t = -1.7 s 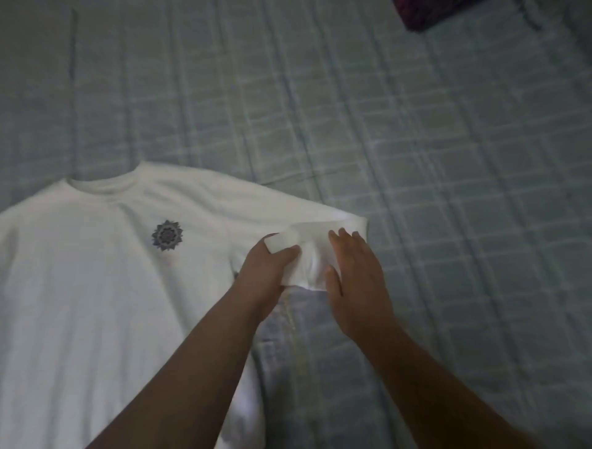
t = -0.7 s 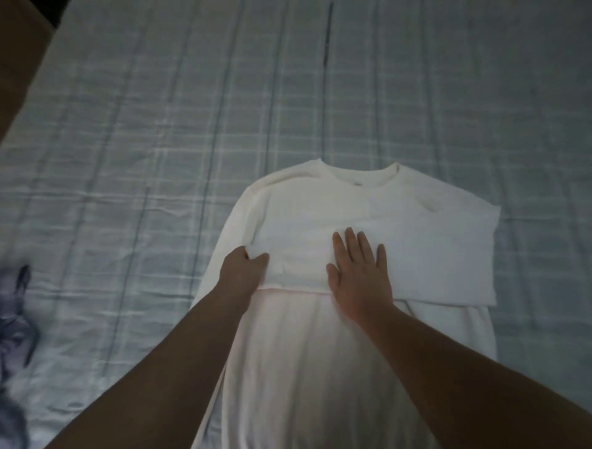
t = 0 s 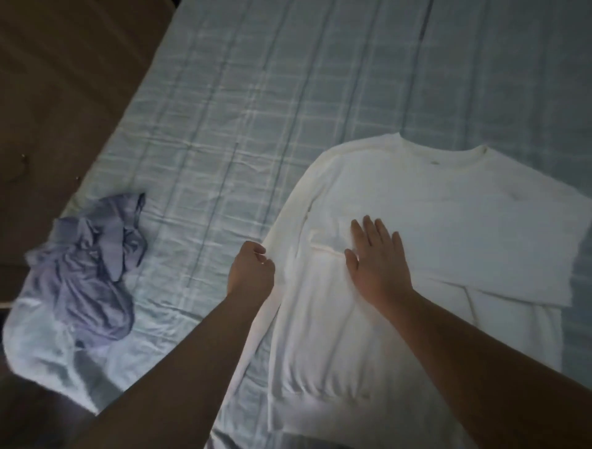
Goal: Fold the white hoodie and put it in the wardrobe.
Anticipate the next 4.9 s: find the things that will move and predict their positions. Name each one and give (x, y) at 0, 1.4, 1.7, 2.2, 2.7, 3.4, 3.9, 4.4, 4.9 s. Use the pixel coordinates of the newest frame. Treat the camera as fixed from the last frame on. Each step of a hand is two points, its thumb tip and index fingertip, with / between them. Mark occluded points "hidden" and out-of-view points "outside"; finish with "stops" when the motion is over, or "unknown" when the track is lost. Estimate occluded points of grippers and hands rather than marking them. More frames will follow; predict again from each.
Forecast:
white sweatshirt with mandala print: (421, 282) (279, 243) (272, 236) (256, 246) (382, 270) (419, 285) (418, 290) (418, 300) (416, 306)
left hand: (266, 260)/(264, 252) (95, 264)/(102, 253) (109, 271)/(106, 264) (127, 239)/(150, 236) (289, 234)/(288, 205) (476, 263)/(468, 228) (455, 292)/(452, 257) (307, 401)/(311, 360) (279, 401)/(280, 399)
right hand: (350, 250)/(358, 222) (170, 240)/(185, 215) (179, 247)/(194, 221) (153, 234)/(161, 234) (333, 216)/(331, 214) (573, 257)/(562, 260) (566, 296)/(575, 296) outside outside

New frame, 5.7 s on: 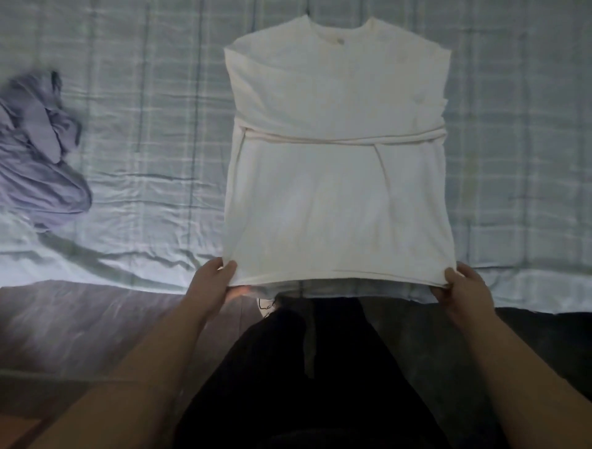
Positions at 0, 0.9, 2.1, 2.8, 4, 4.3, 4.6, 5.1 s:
white sweatshirt with mandala print: (339, 156) (353, 76) (339, 79) (344, 73) (349, 44) (322, 43) (292, 49) (276, 73)
left hand: (235, 263)/(239, 265) (241, 29)/(246, 27) (269, 109)/(259, 89) (342, 80)/(340, 70) (431, 37)/(442, 13) (362, 8)/outside (267, 21)/outside (229, 55)/(238, 27)
right hand: (444, 271)/(445, 262) (476, 26)/(477, 16) (417, 104)/(435, 87) (425, 100)/(435, 84) (433, 90)/(426, 77) (359, 74)/(363, 49) (261, 81)/(279, 53) (221, 112)/(241, 88)

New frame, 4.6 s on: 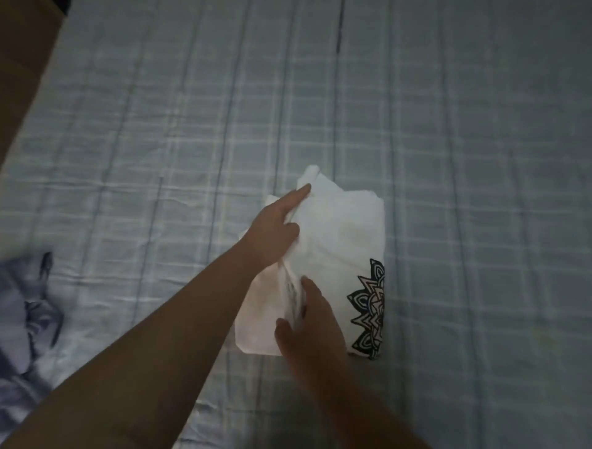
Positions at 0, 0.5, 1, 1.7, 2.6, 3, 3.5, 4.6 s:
white sweatshirt with mandala print: (319, 268) (297, 272) (290, 269) (298, 271) (300, 272) (302, 272) (303, 305) (308, 290)
left hand: (289, 229)/(306, 187) (243, 245)/(255, 211) (264, 296)/(271, 258) (289, 308)/(285, 273) (293, 344)/(284, 287) (275, 340)/(277, 286) (271, 379)/(276, 321) (254, 272)/(244, 266)
right hand: (280, 318)/(303, 271) (228, 326)/(254, 286) (325, 297)/(325, 269) (315, 299)/(327, 266) (324, 339)/(331, 288) (334, 356)/(335, 296) (344, 385)/(336, 324) (365, 279)/(369, 293)

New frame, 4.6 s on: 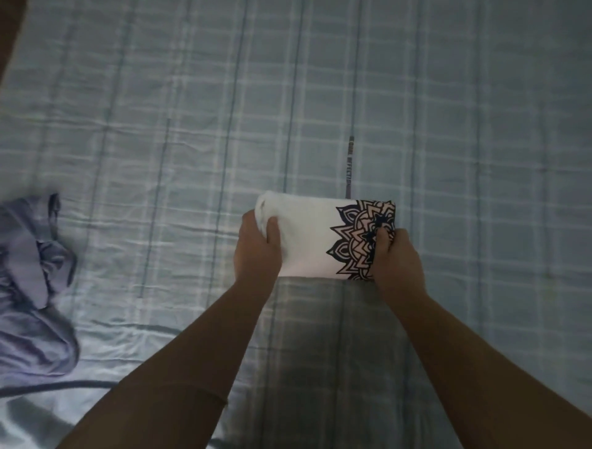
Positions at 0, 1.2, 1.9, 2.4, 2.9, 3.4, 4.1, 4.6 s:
white sweatshirt with mandala print: (325, 238) (324, 293) hidden hidden hidden hidden hidden hidden
left hand: (271, 218)/(259, 213) (264, 276)/(267, 267) unknown
right hand: (382, 229)/(384, 244) (388, 275)/(378, 268) unknown

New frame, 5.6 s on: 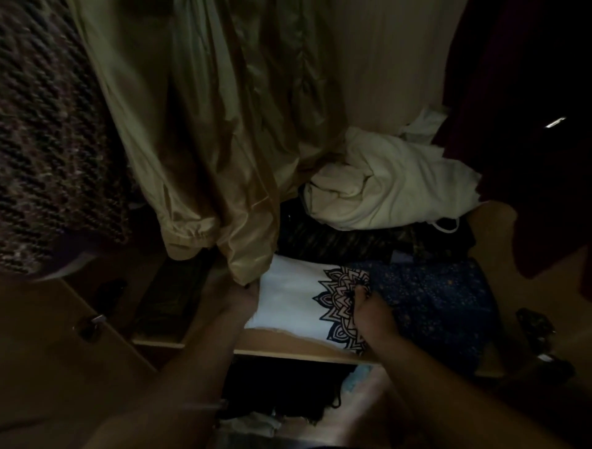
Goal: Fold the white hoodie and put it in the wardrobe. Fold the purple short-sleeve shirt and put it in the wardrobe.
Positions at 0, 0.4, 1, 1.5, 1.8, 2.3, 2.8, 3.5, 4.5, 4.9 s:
right hand: (360, 284)/(365, 293) (364, 278)/(374, 282) (323, 304)/(327, 278) (340, 318)/(347, 288) outside unknown

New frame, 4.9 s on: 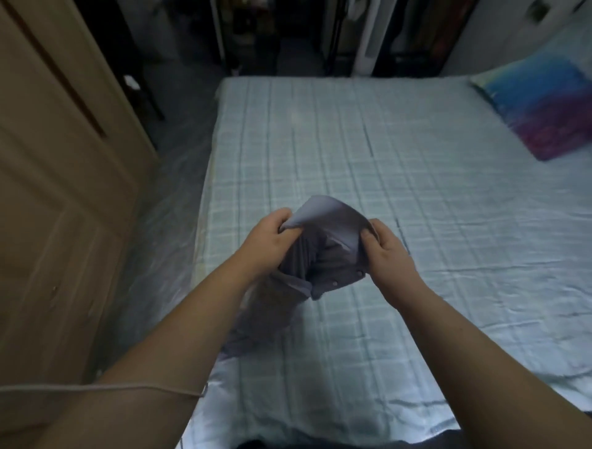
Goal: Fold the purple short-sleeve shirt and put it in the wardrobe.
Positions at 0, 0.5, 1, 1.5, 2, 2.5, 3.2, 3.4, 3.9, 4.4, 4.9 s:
purple short-sleeve shirt: (298, 273) (470, 312) outside outside (570, 351) (571, 360) (572, 364) (574, 372) (551, 383) outside outside
left hand: (297, 226)/(292, 236) (440, 228)/(448, 240) outside/(571, 247) (584, 349)/(575, 309) (501, 276)/(483, 258) (574, 289)/(521, 304) (541, 286)/(526, 267) (566, 349)/(525, 260) (364, 326)/(380, 302) (521, 407)/outside (510, 412)/outside
right hand: (363, 227)/(350, 232) (541, 327)/(504, 301) outside outside outside outside outside outside outside outside outside

